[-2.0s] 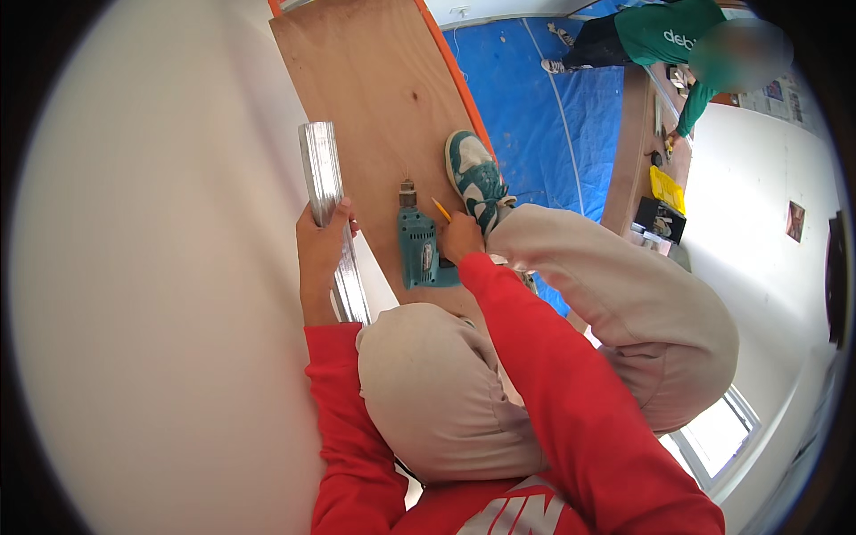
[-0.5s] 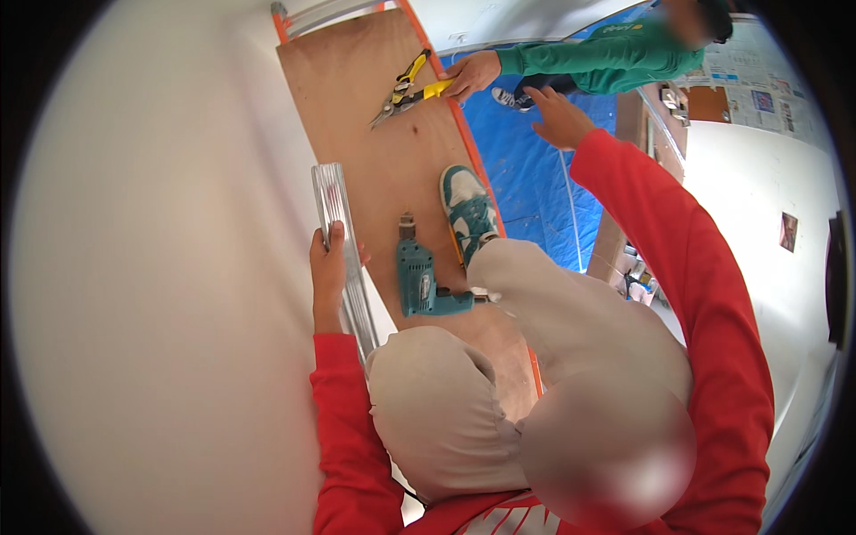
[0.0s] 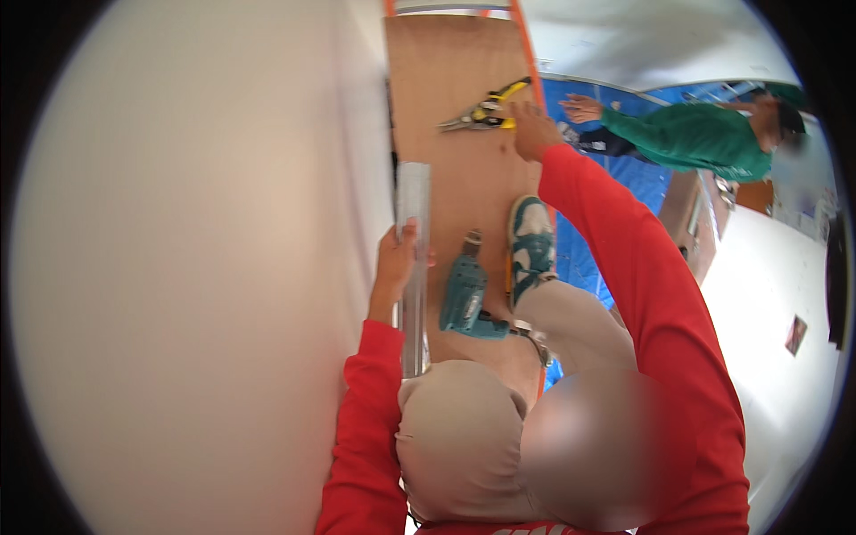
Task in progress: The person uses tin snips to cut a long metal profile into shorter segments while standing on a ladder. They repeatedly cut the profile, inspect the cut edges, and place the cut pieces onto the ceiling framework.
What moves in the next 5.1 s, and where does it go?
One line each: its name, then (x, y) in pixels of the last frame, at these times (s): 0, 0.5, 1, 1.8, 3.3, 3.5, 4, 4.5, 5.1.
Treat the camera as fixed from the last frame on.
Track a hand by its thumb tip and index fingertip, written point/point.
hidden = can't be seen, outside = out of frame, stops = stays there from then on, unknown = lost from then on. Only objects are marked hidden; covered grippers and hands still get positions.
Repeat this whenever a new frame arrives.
silver metal profile: (413, 265) (412, 254) (434, 224) (740, 267) (780, 334) (757, 320) (801, 285) (769, 402) hidden
yellow-handled tin snips: (487, 112) (488, 133) (514, 145) (796, 360) (727, 449) (741, 472) (747, 467) (722, 474) hidden
left hand: (411, 215)/(419, 229) (408, 205)/(421, 231) (432, 207)/(437, 224) (735, 381)/(722, 240) unknown
right hand: (517, 132)/(512, 108) (512, 153)/(508, 126) (523, 174)/(534, 159) (716, 388)/(779, 317) (676, 450)/(737, 410) (689, 470)/(753, 433) (646, 488)/(708, 411) (633, 496)/(701, 410) (681, 533)/(755, 487)

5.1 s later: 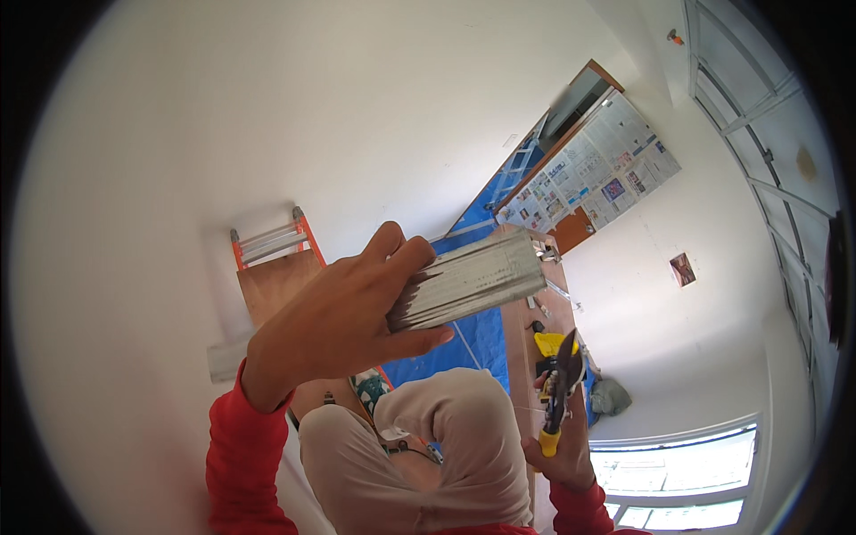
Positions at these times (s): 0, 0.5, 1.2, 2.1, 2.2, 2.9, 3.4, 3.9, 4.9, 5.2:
silver metal profile: (391, 305) (393, 336) (381, 341) (368, 294) (365, 287) (307, 217) (285, 223) (106, 330) hidden hidden
yellow-handled tin snips: (558, 395) (507, 401) (502, 395) (513, 397) (515, 394) (399, 292) (436, 272) hidden (374, 372) (368, 363)
left hand: (445, 341)/(420, 268) (464, 359)/(451, 301) (458, 359)/(445, 299) (418, 249)/(407, 245) (409, 222)/(400, 228) (353, 105)/(341, 75) (263, 221)/(275, 142) unknown
right hand: (522, 443)/(550, 373) (486, 441)/(509, 387) (479, 435)/(496, 381) (491, 442)/(499, 388) (490, 441)/(495, 385) (442, 437)/(352, 342) (495, 451)/(337, 333) (754, 354)/(152, 493) (397, 424)/(338, 395) (386, 412)/(339, 391)

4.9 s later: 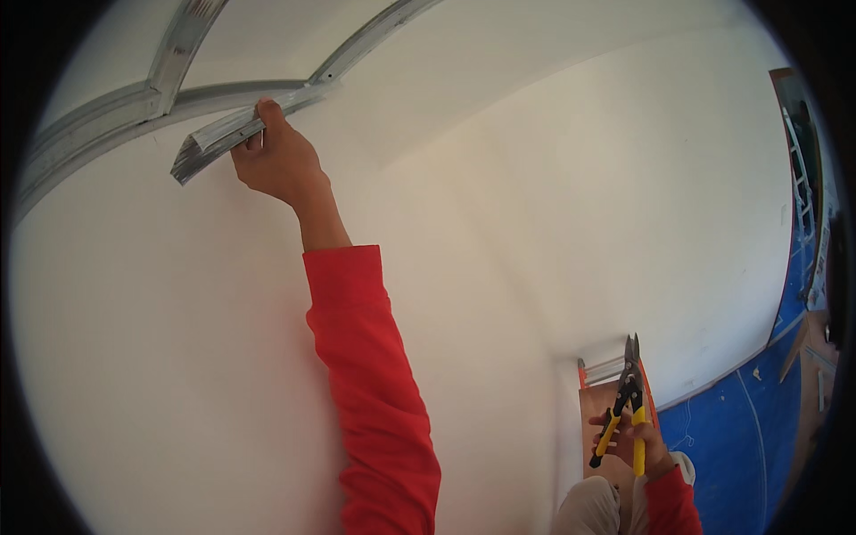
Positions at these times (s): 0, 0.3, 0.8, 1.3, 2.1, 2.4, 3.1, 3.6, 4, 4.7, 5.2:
silver metal profile: (251, 126) (249, 107) (251, 117) (248, 101) (395, 211) (527, 330) (548, 336) (561, 362) (567, 362) (612, 338) (658, 373)
yellow-handled tin snips: (627, 399) (631, 402) (628, 403) (629, 408) (627, 408) (636, 405) (595, 436) (555, 452) (630, 454) (724, 448) (725, 449)
left hand: (266, 100)/(254, 114) (262, 82)/(251, 99) (254, 88)/(250, 110) (253, 79)/(233, 115) (411, 211)/(357, 211) (553, 329)/(505, 320) (563, 324)/(533, 332) (578, 350)/(558, 351) (589, 350)/(570, 347) (639, 341)/(635, 349) (698, 380)/(695, 342)
right hand: (629, 432)/(606, 414) (631, 435)/(610, 421) (626, 437)/(606, 422) (626, 429)/(607, 415) (624, 430)/(610, 411) (627, 439)/(617, 415) (599, 483)/(575, 456) (555, 493)/(539, 481) (626, 498)/(600, 477) (689, 509)/(693, 466) (699, 484)/(726, 436)

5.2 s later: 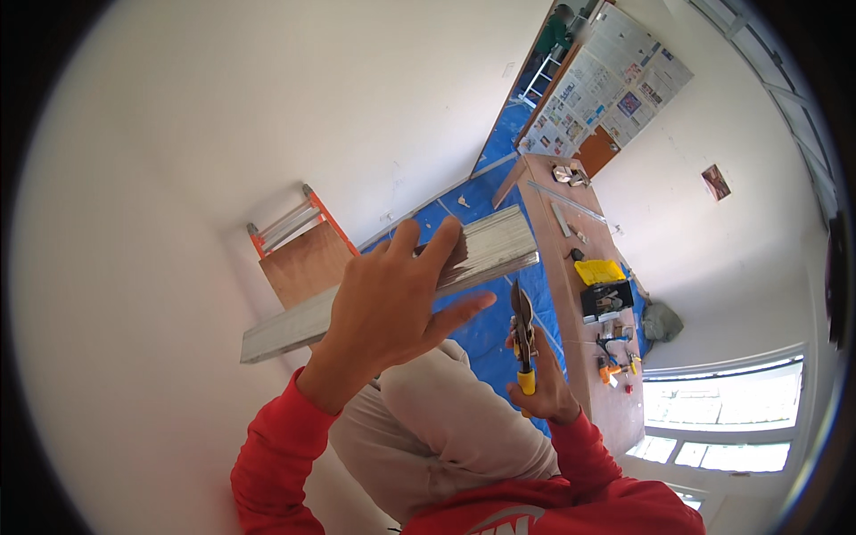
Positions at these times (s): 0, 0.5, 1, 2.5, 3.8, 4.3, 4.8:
silver metal profile: (391, 288) (387, 305) (384, 309) (369, 316) (380, 300) (383, 279) (387, 271)
yellow-handled tin snips: (523, 341) (524, 348) (522, 347) (502, 353) (563, 362) (554, 387) (564, 394)
left hand: (472, 288)/(449, 227) (479, 305)/(453, 256) (472, 304)/(450, 263) (455, 302)/(439, 283) (463, 337)/(465, 285) (451, 340)/(476, 283) (437, 349)/(473, 292)
right hand: (508, 386)/(517, 325) (506, 392)/(512, 331) (505, 393)/(509, 333) (488, 397)/(491, 378) (574, 398)/(581, 349) (576, 434)/(550, 403) (583, 444)/(563, 391)

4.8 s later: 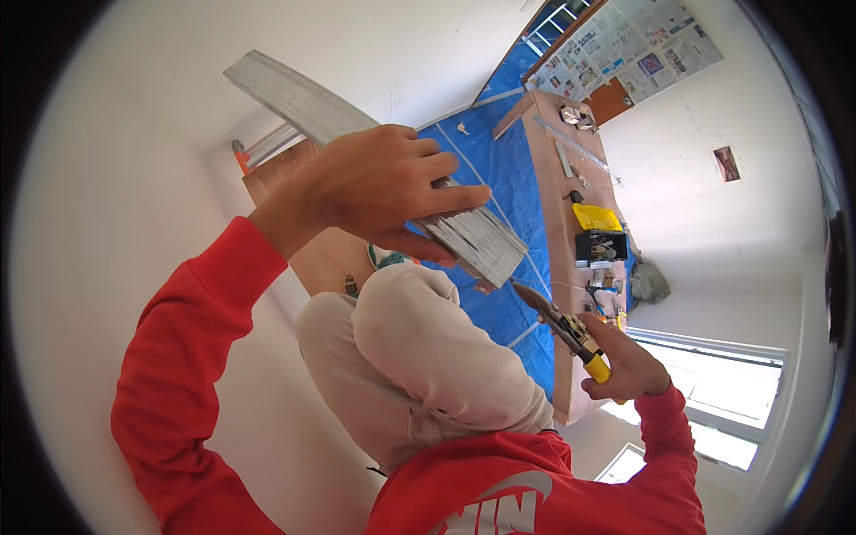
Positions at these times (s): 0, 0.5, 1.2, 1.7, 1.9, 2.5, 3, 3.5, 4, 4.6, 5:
silver metal profile: (385, 163) (392, 153) (396, 155) (395, 156) (393, 154) (393, 162) (338, 146) (364, 148) (379, 146) (338, 152) (316, 155)
yellow-handled tin snips: (568, 332) (572, 337) (563, 347) (556, 353) (558, 351) (559, 346) (563, 322) (574, 331) (580, 331) (560, 328) (549, 319)
left hand: (438, 261)/(487, 196) (447, 265)/(492, 201) (443, 278)/(494, 224) (441, 287)/(497, 236) (441, 279)/(505, 240) (448, 258)/(489, 240) (442, 282)/(431, 227) (449, 267)/(461, 211) (451, 278)/(483, 221) (444, 283)/(431, 246) (441, 292)/(418, 264)
right hand: (584, 391)/(567, 328) (597, 394)/(566, 340) (595, 395)/(564, 355) (578, 402)/(564, 377) (582, 395)/(569, 370) (596, 397)/(584, 364) (593, 366)/(598, 333) (605, 381)/(589, 336) (613, 383)/(589, 334) (600, 381)/(600, 328) (594, 374)/(606, 326)

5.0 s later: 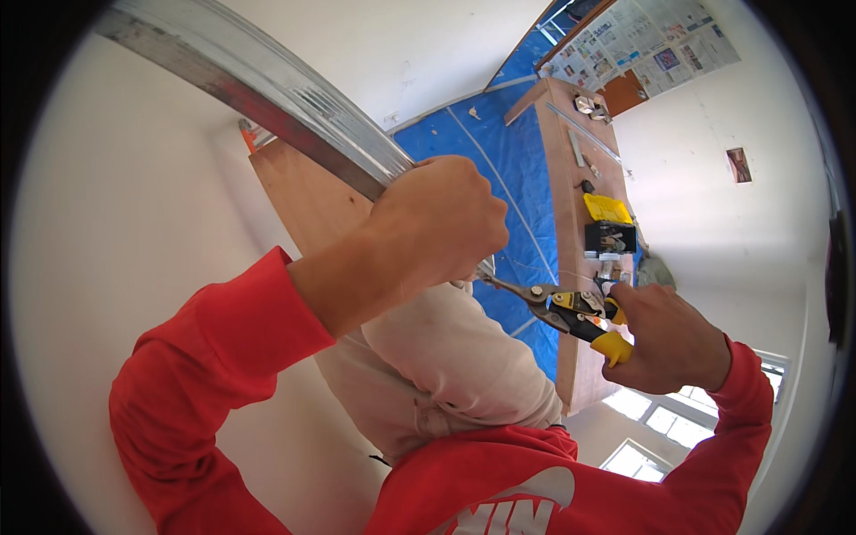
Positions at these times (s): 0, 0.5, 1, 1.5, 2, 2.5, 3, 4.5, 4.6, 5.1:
silver metal profile: (328, 127) (331, 135) (383, 124) (400, 119) (400, 111) (447, 123) (494, 175) (514, 212) stops
yellow-handled tin snips: (567, 310) (570, 303) (600, 297) (571, 339) (581, 312) (547, 376) (564, 390) (568, 407) stops
left hand: (457, 278)/(434, 246) (454, 271)/(433, 235) (462, 236)/(508, 203) (462, 228)/(513, 202) (458, 171)/(493, 168) (505, 158)/(495, 175) (537, 217)/(525, 240) (546, 251)/(539, 270) (545, 251)/(538, 270) (547, 256)/(539, 278)
right hand: (611, 370)/(625, 321) (620, 348)/(625, 303) (633, 335)/(616, 316) (599, 382)/(577, 355) (571, 362)/(566, 329) (567, 432)/(525, 370) (594, 434)/(540, 373) (610, 434)/(537, 399) stops

